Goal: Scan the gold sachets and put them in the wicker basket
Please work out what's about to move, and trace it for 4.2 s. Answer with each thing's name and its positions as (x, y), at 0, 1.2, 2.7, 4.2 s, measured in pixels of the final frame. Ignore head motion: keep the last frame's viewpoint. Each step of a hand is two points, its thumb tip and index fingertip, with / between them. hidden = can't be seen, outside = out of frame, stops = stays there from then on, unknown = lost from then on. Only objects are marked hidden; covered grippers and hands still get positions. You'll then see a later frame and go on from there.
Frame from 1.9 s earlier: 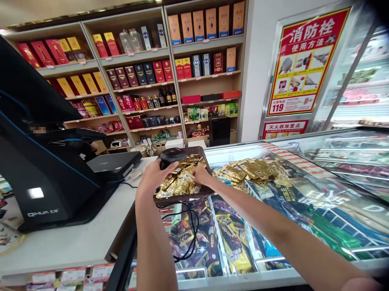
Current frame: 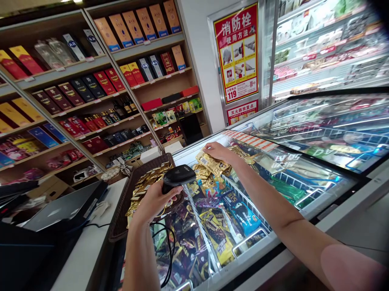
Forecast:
black handheld barcode scanner: (178, 176) (155, 180) (155, 178) (161, 177)
gold sachet: (208, 160) (219, 156) hidden hidden
gold sachet: hidden hidden (194, 163) (221, 194)
left hand: (182, 188)/(177, 192) (162, 191)/(157, 195) (162, 187)/(157, 194) (168, 186)/(163, 192)
right hand: (203, 150)/(204, 153) (221, 153)/(218, 149) (199, 162)/(199, 160) (222, 191)/(215, 190)

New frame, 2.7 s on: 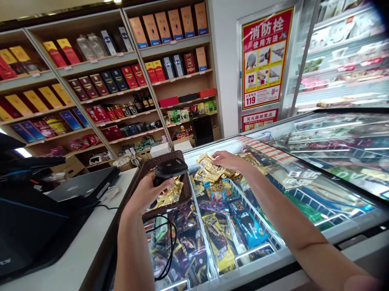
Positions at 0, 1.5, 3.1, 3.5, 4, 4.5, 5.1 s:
black handheld barcode scanner: (170, 170) (175, 170) (155, 172) (153, 171) (173, 171) (182, 174) (185, 175)
gold sachet: (207, 162) (230, 198) hidden hidden (250, 196) stops
gold sachet: hidden hidden (169, 181) (165, 183) (211, 165) (215, 163) (216, 163)
left hand: (175, 180)/(169, 186) (181, 180)/(175, 185) (160, 182)/(157, 186) (159, 180)/(156, 185) (178, 183)/(172, 185) (184, 188)/(178, 192) (187, 188)/(180, 193)
right hand: (211, 162)/(211, 161) (230, 195)/(224, 193) (164, 189)/(163, 185) (173, 184)/(169, 184) (209, 161)/(215, 167) (212, 156)/(217, 163) (212, 158)/(217, 163)

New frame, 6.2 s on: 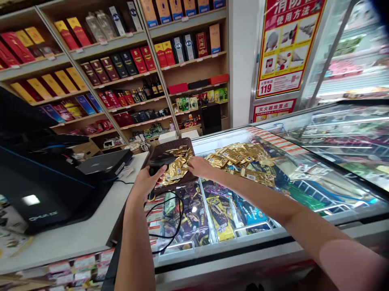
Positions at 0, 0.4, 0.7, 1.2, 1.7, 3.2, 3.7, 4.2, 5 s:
black handheld barcode scanner: (160, 162) (146, 182) (150, 186) (207, 179) (221, 180) (228, 189) (192, 185) (157, 191) (201, 186)
gold sachet: hidden (173, 170) (175, 170) (236, 164) (246, 175) (270, 174) (275, 176) (275, 176) hidden
left hand: (169, 166)/(163, 171) (155, 190)/(151, 188) (160, 194)/(156, 191) (214, 190)/(207, 189) (228, 192)/(218, 194) (235, 202)/(224, 204) (198, 196)/(191, 202) (162, 199)/(157, 209) (207, 200)/(198, 207)
right hand: (187, 168)/(190, 167) (172, 175)/(169, 162) (176, 173)/(177, 163) (241, 163)/(246, 167) (260, 177)/(262, 181) (283, 177)/(287, 177) (230, 169)/(228, 170) unknown

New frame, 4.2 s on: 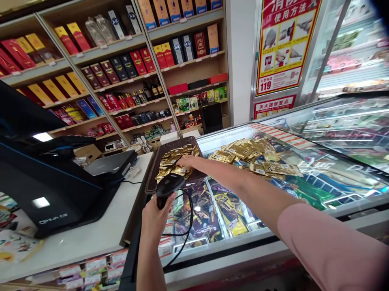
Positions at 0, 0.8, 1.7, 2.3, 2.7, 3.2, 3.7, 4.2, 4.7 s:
black handheld barcode scanner: (169, 187) (215, 179) (208, 185) (158, 193) (148, 201) (158, 198) (194, 178) (229, 167) (237, 164)
gold sachet: hidden (241, 159) (272, 154) hidden hidden hidden hidden hidden hidden
gold sachet: hidden hidden hidden hidden (172, 175) (182, 171) (215, 162) (250, 161) (254, 160)
left hand: (176, 194)/(170, 205) (223, 192)/(213, 200) (217, 195)/(207, 206) (165, 200)/(160, 211) (155, 209)/(151, 222) (165, 207)/(162, 215) (202, 191)/(192, 196) (238, 179)/(226, 183) (246, 175)/(233, 181)

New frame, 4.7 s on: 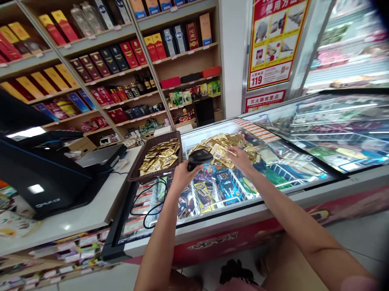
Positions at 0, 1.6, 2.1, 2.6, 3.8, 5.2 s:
black handheld barcode scanner: (199, 158) (151, 159) (131, 167) (141, 164) (189, 148) (169, 148)
gold sachet: (221, 154) (205, 152) hidden hidden hidden hidden
gold sachet: hidden hidden (156, 164) (166, 158) (209, 145) (223, 131)
left hand: (203, 166)/(196, 171) (156, 166)/(153, 172) (135, 171)/(135, 177) (145, 169)/(143, 175) (193, 156)/(187, 162) (173, 154)/(169, 159)
right hand: (227, 152)/(227, 152) (203, 152)/(203, 148) (157, 170)/(160, 162) (167, 156)/(170, 153) (211, 146)/(214, 145) (232, 137)/(232, 129)

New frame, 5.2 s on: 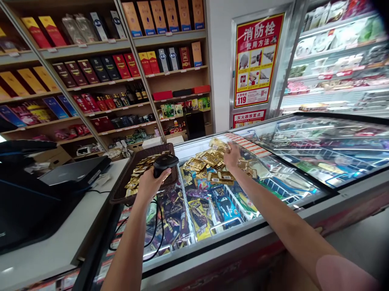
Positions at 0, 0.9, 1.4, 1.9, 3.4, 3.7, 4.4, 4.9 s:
black handheld barcode scanner: (165, 163) (153, 169) (127, 172) (129, 177) (183, 157) (184, 158) (176, 159) (152, 167)
gold sachet: (219, 145) (228, 156) hidden hidden hidden hidden hidden hidden
gold sachet: hidden hidden hidden (153, 174) (204, 156) (204, 157) (204, 160) (204, 161)
left hand: (170, 170)/(164, 176) (157, 177)/(152, 184) (131, 177)/(131, 183) (134, 181)/(133, 186) (186, 164)/(181, 169) (188, 165)/(183, 170) (180, 165)/(175, 171) (157, 173)/(153, 180)
right hand: (229, 152)/(228, 144) (221, 166)/(218, 166) unknown

